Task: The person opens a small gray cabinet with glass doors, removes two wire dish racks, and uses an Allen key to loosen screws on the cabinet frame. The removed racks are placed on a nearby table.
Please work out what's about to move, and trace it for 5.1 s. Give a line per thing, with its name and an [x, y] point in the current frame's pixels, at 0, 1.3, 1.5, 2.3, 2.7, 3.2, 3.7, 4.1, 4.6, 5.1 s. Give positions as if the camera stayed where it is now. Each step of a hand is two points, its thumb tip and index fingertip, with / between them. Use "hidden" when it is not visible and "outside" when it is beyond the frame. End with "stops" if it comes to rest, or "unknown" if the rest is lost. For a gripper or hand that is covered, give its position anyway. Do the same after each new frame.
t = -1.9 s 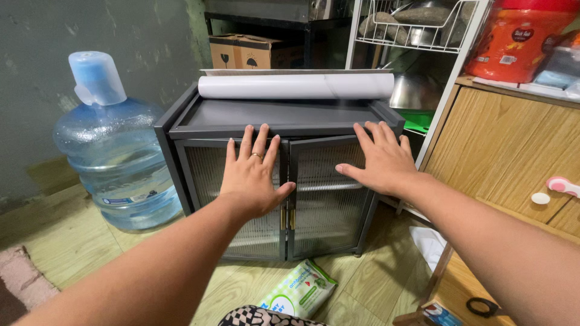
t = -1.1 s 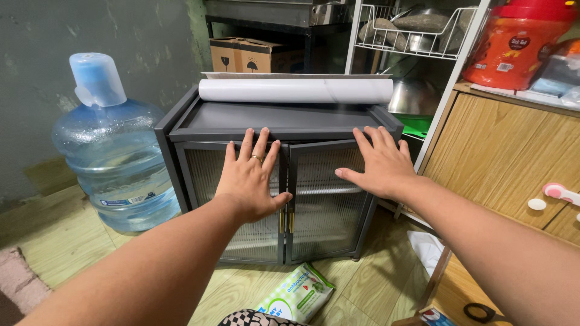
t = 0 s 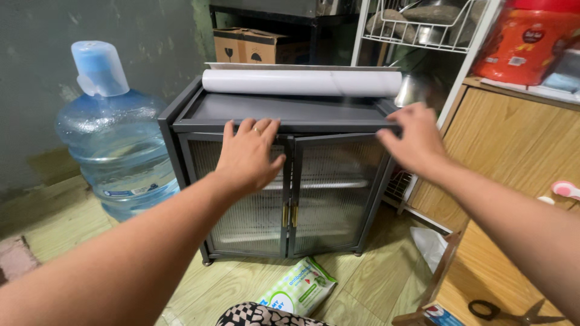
small gray cabinet: [283, 168] [308, 176] [321, 179] [334, 192] stops
green pack of baby wipes: [297, 289] [297, 289] [297, 289] [297, 289] [297, 289] [297, 289] [297, 289] [297, 289] [302, 297] [309, 299]
left hand: [283, 157]/[273, 117] [306, 139]/[301, 129] [320, 142]/[315, 132] [330, 149]/[325, 135] [338, 205]/[321, 208] [340, 219]/[334, 210] [321, 254]/[317, 264] [276, 304]/[271, 298] [279, 305]/[270, 300] [291, 301]/[275, 303]
right hand: [382, 135]/[392, 122] [435, 129]/[449, 142] [458, 136]/[472, 145] [506, 151]/[506, 172] [437, 235]/[430, 231] [391, 267]/[384, 226] [384, 289]/[378, 264] [367, 304]/[358, 273] [364, 300]/[357, 277] [370, 308]/[364, 292]

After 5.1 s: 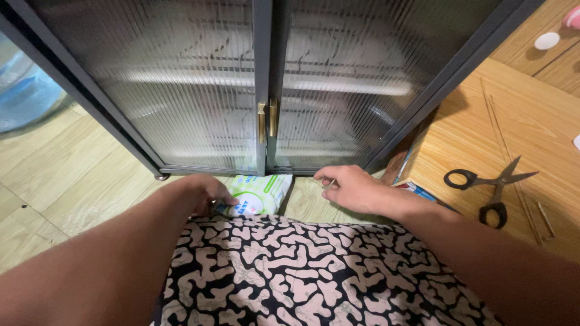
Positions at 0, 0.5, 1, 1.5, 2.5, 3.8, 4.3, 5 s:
left-hinged ribbed glass cabinet door: [177, 83] [177, 83] [177, 83] [177, 83] [177, 83] [177, 83] [149, 94] [137, 117]
green pack of baby wipes: [254, 196] [256, 175] [416, 150] outside outside stops
left hand: [236, 199]/[220, 204] [237, 162]/[231, 168] [377, 72]/[363, 86] [562, 169]/[519, 156] [496, 184]/[478, 191] [393, 77]/[393, 83] outside outside
right hand: [324, 193]/[317, 177] [335, 194]/[332, 185] [440, 151]/[391, 215] outside outside/[569, 185] [554, 217]/[558, 214] [532, 219]/[530, 213] [458, 122]/[448, 111]

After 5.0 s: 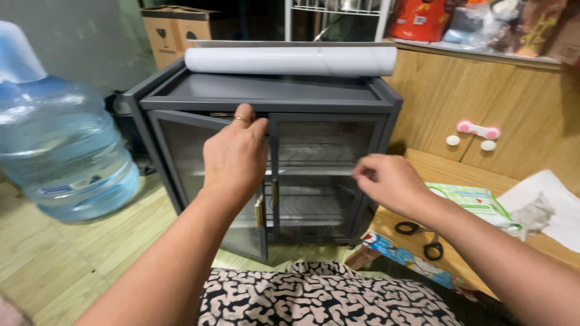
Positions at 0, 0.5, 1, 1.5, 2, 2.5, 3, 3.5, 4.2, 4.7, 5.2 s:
left-hinged ribbed glass cabinet door: [213, 186] [205, 193] [187, 203] [172, 223] [135, 230] [123, 230] [157, 138] stops
right-hinged ribbed glass cabinet door: [322, 179] [317, 185] [319, 187] [323, 200] [327, 209] [358, 217] [370, 210] [371, 196] stops
left hand: [259, 140]/[264, 129] [249, 146]/[255, 137] [230, 175]/[229, 151] [194, 184]/[195, 168] [113, 204]/[122, 181] [93, 193]/[92, 177] [199, 183]/[199, 164] [264, 108]/[263, 115] [267, 86]/[272, 90] [261, 84]/[265, 92] [258, 89]/[264, 93]
right hand: [361, 180]/[359, 176] [287, 171]/[267, 150] [283, 166]/[265, 153] [287, 209]/[284, 197] [292, 213]/[296, 208] [342, 215]/[351, 213] [348, 217]/[352, 212] [382, 170]/[384, 153] [389, 169]/[385, 137] [396, 170]/[388, 143] [385, 174]/[379, 147]

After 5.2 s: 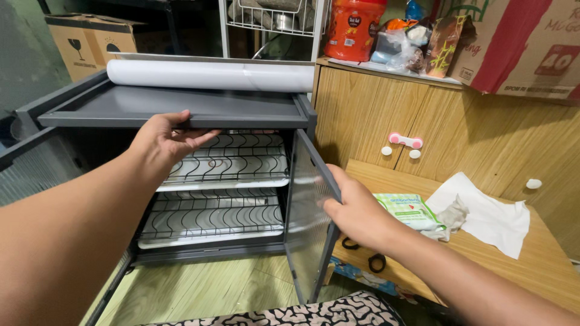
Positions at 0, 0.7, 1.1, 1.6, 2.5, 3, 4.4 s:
right-hinged ribbed glass cabinet door: [310, 217] [311, 213] [297, 193] stops
white roll of adhesive paper: [211, 74] [211, 74] [211, 74] [222, 70] [237, 80] [224, 77] [544, 209]
left hand: [185, 113]/[194, 117] [191, 111]/[201, 118] [187, 126]/[180, 115] [201, 156]/[185, 106] [197, 159]/[185, 108] [197, 157]/[187, 107] [434, 169]/[408, 154]
right hand: [322, 199]/[315, 171] [316, 191]/[317, 159] [325, 110]/[324, 114] [307, 73]/[310, 76] [322, 71]/[323, 76] [296, 95]/[297, 49] outside

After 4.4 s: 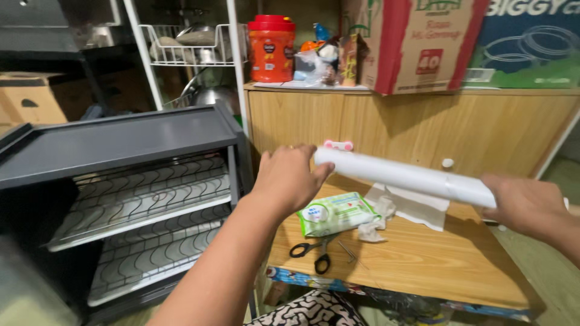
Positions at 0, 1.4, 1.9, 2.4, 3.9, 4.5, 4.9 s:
white roll of adhesive paper: [426, 181] [392, 194] [357, 181] [340, 187] stops
wire dish rack with white drip tray: [145, 201] [145, 201] [145, 201] [145, 201] [145, 201] [136, 201] [129, 199]
left hand: [329, 168]/[313, 159] [314, 213]/[304, 204] [302, 202]/[294, 189] [246, 172]/[228, 167] [114, 223]/[132, 235] [119, 219]/[128, 217] [111, 206]/[125, 206]
right hand: [485, 214]/[482, 192] [431, 215]/[432, 204] [398, 192]/[395, 185] [304, 157]/[304, 152] [197, 256]/[206, 229] [205, 260]/[212, 229] [207, 259]/[214, 228]

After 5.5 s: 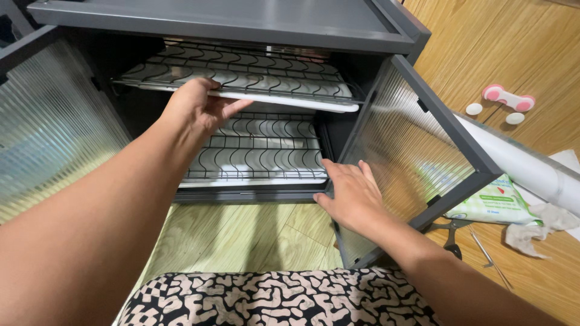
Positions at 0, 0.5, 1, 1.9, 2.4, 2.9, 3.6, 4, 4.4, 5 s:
wire dish rack with white drip tray: [241, 80] [241, 60] [249, 68] [253, 77] [259, 90] [262, 116] [252, 149] [229, 182] [312, 160] outside
left hand: [213, 82]/[221, 87] [200, 62]/[211, 67] [209, 75]/[224, 82] [222, 88]/[231, 90] [224, 104]/[233, 105] [220, 146]/[231, 140] [189, 191]/[208, 176] [126, 232]/[166, 207] [147, 235]/[192, 202] unknown
right hand: [318, 197]/[327, 158] [319, 198]/[326, 161] [320, 198]/[327, 162] [321, 201]/[326, 164] [320, 197]/[326, 161] [321, 151]/[335, 133] [359, 130]/[338, 133] [377, 182]/[341, 179] unknown

